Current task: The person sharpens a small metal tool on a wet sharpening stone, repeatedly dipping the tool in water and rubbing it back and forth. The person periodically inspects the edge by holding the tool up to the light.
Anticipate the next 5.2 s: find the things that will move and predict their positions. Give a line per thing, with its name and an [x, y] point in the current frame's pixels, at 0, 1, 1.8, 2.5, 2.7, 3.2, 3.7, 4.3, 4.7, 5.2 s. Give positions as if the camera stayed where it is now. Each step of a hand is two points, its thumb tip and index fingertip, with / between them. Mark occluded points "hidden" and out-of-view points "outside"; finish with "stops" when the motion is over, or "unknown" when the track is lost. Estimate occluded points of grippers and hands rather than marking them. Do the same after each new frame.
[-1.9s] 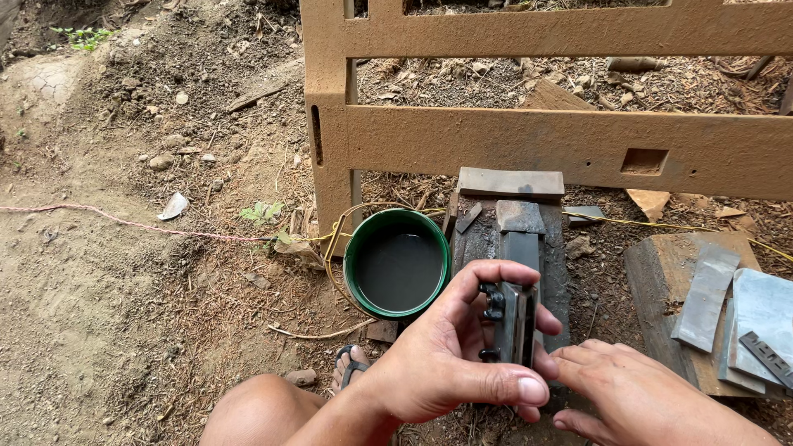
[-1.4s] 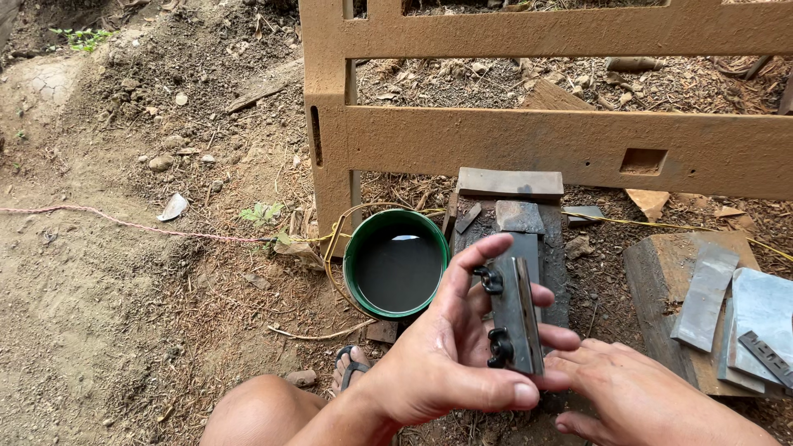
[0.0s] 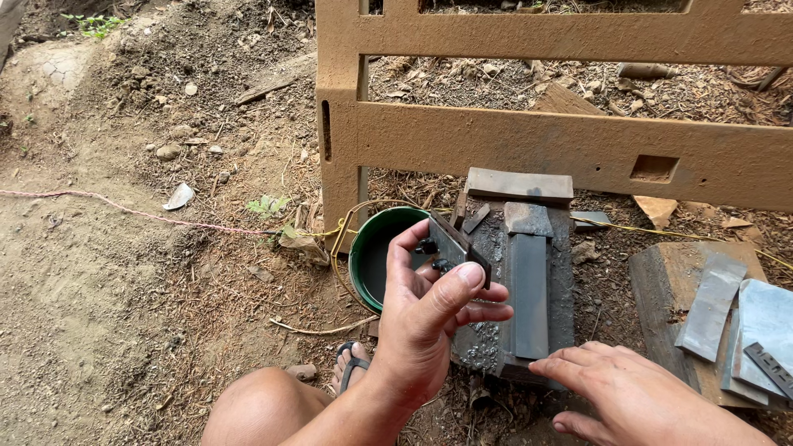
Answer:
metal blade sharpening jig with wing nuts: [456, 251] [519, 277] [572, 293] [574, 294] [573, 295] [570, 294] [574, 294] [572, 296] [562, 286] [636, 279]
left hand: [465, 272]/[432, 225] [543, 292]/[483, 238] [549, 313]/[532, 268] [554, 319]/[532, 271] [553, 319]/[530, 270] [552, 319]/[528, 271] [549, 320]/[529, 272] [549, 319]/[530, 273] [537, 309]/[523, 284] [462, 247]/[456, 251]
right hand: [563, 426]/[539, 369] [563, 341]/[558, 288] [637, 328]/[605, 285] [640, 326]/[605, 284] [636, 326]/[602, 284] [629, 324]/[600, 282] unknown

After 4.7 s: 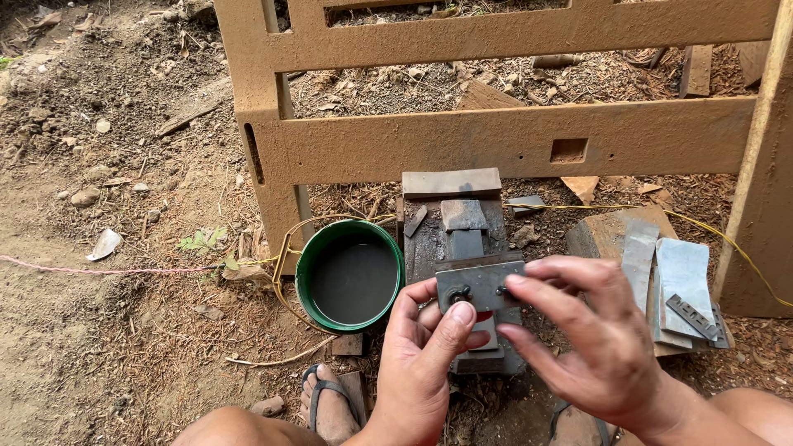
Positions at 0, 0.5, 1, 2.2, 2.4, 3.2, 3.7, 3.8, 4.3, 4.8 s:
metal blade sharpening jig with wing nuts: [481, 285] [548, 266] [576, 328] [471, 299] [469, 294] [473, 342] [469, 291] [466, 263] [471, 340] [466, 302]
left hand: [462, 311]/[451, 286] [400, 256]/[397, 259] [360, 255]/[351, 263] [460, 319]/[449, 296] [461, 324]/[450, 300] [468, 339]/[456, 312] [460, 314]/[449, 293] [455, 307]/[445, 286] [466, 325]/[458, 304] [455, 320]/[445, 298]
right hand: [503, 332]/[517, 274] [539, 302]/[554, 262] [572, 360]/[573, 321] [482, 302]/[477, 281] [487, 303]/[479, 280] [482, 317]/[472, 297] [483, 298]/[473, 280] [483, 287]/[476, 269] [476, 321]/[472, 298] [476, 305]/[468, 283]

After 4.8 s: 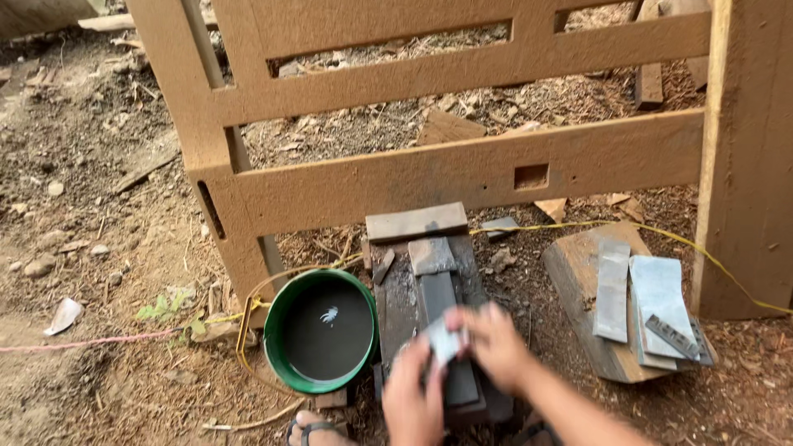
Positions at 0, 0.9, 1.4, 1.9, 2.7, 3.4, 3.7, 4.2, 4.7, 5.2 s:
metal blade sharpening jig with wing nuts: [445, 339] [440, 306] [454, 394] [446, 335] [436, 304] [450, 359] [455, 392] [449, 350] [435, 296] [445, 353]
left hand: [435, 361]/[422, 339] [434, 353]/[421, 332] [447, 388]/[431, 363] [439, 361]/[425, 339] [433, 356]/[420, 335] [438, 373]/[425, 347] [442, 388]/[431, 361] [438, 369]/[425, 346] [431, 346]/[419, 324] [438, 373]/[424, 348]
right hand: [456, 341]/[446, 318] [461, 330]/[450, 312] [459, 362]/[451, 339] [458, 338]/[447, 321] [457, 326]/[445, 310] [456, 351]/[450, 329] [461, 363]/[452, 341] [463, 348]/[453, 329] [455, 320]/[448, 304] [455, 353]/[451, 330]

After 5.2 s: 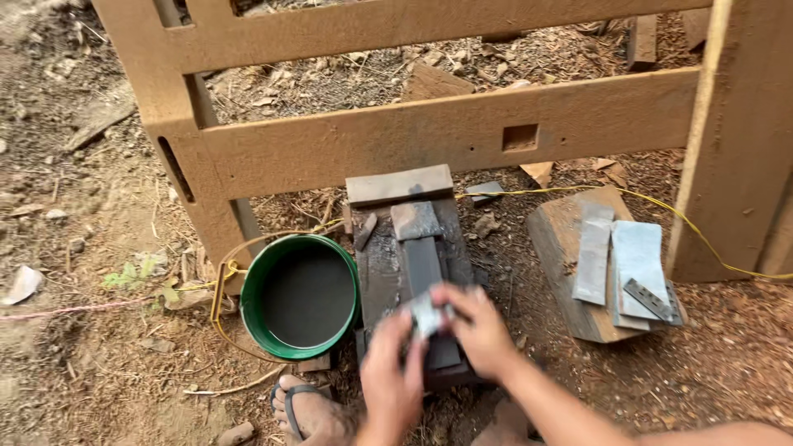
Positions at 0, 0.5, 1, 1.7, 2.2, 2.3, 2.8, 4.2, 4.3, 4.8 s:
metal blade sharpening jig with wing nuts: [428, 315] [435, 345] [420, 260] [435, 312] [421, 255] [424, 290] [433, 355] [418, 269] [425, 332] [427, 333]
left hand: [420, 334]/[406, 310] [425, 347]/[411, 324] [414, 302]/[402, 285] [424, 323]/[409, 301] [416, 299]/[403, 281] [419, 321]/[407, 300] [421, 341]/[408, 318] [413, 309]/[400, 292] [417, 333]/[406, 314] [415, 338]/[403, 316]
right hand: [437, 315]/[433, 292] [443, 332]/[433, 308] [439, 278]/[432, 259] [443, 302]/[435, 285] [440, 279]/[432, 261] [439, 301]/[434, 280] [440, 324]/[433, 304] [433, 286]/[426, 267] [433, 313]/[426, 293] [435, 314]/[424, 298]

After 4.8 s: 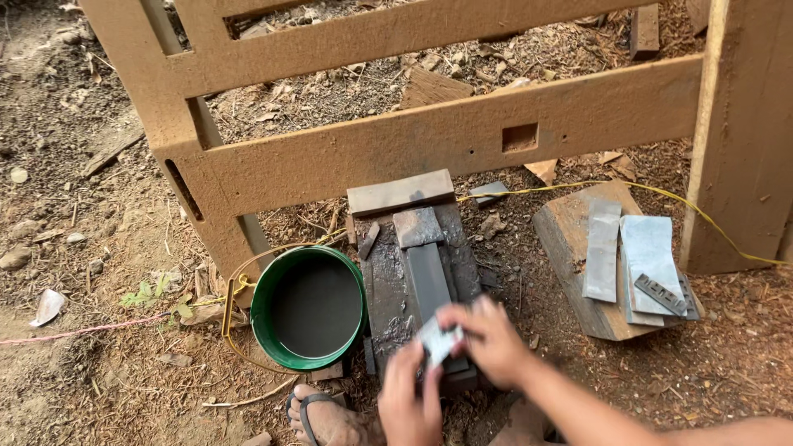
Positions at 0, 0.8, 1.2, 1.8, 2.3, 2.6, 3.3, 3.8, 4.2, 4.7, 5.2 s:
metal blade sharpening jig with wing nuts: [439, 338] [436, 339] [432, 331] [422, 301] [439, 356] [430, 307] [432, 266] [449, 343] [450, 345] [447, 325] [438, 266]
left hand: [426, 345]/[413, 323] [427, 348]/[412, 327] [421, 344]/[408, 323] [418, 341]/[407, 324] [426, 352]/[413, 334] [423, 327]/[411, 306] [425, 305]/[415, 286] [437, 340]/[427, 318] [436, 336]/[428, 316] [435, 325]/[426, 303] [429, 302]/[424, 280]
right hand: [446, 319]/[433, 303] [444, 325]/[434, 307] [439, 320]/[429, 302] [442, 310]/[432, 295] [444, 335]/[435, 311] [444, 308]/[440, 286] [450, 294]/[449, 275] [456, 336]/[457, 310] [456, 334]/[458, 307] [452, 322]/[456, 299] [447, 300]/[456, 280]

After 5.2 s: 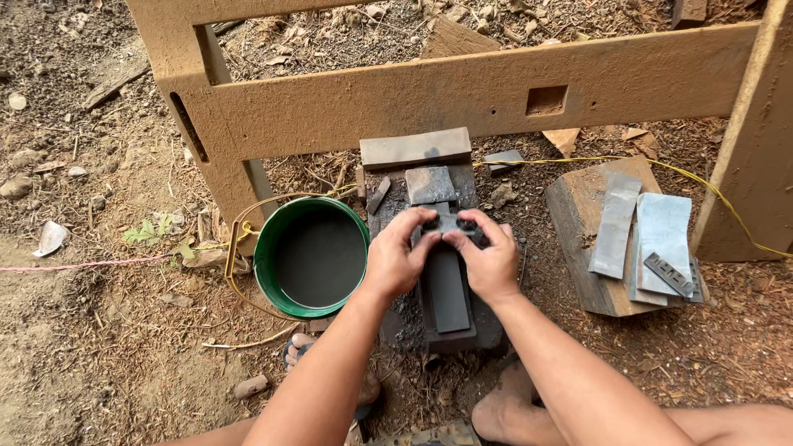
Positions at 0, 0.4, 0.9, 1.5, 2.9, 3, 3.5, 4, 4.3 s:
metal blade sharpening jig with wing nuts: [447, 225] [450, 224] [444, 273] [439, 245] [450, 305] [451, 297] [446, 226] [445, 252] [443, 218]
left hand: [436, 260]/[432, 238] [435, 256]/[430, 236] [433, 287]/[425, 266] [429, 266]/[420, 250] [438, 289]/[428, 270] [439, 288]/[432, 268] [439, 264]/[432, 244] [437, 275]/[429, 256] [436, 258]/[428, 241]
right hand: [453, 260]/[464, 241] [456, 258]/[466, 240] [457, 286]/[458, 263] [457, 258]/[453, 239] [462, 288]/[459, 265] [463, 285]/[461, 264] [461, 267]/[465, 248] [456, 276]/[461, 255] [457, 255]/[462, 236]

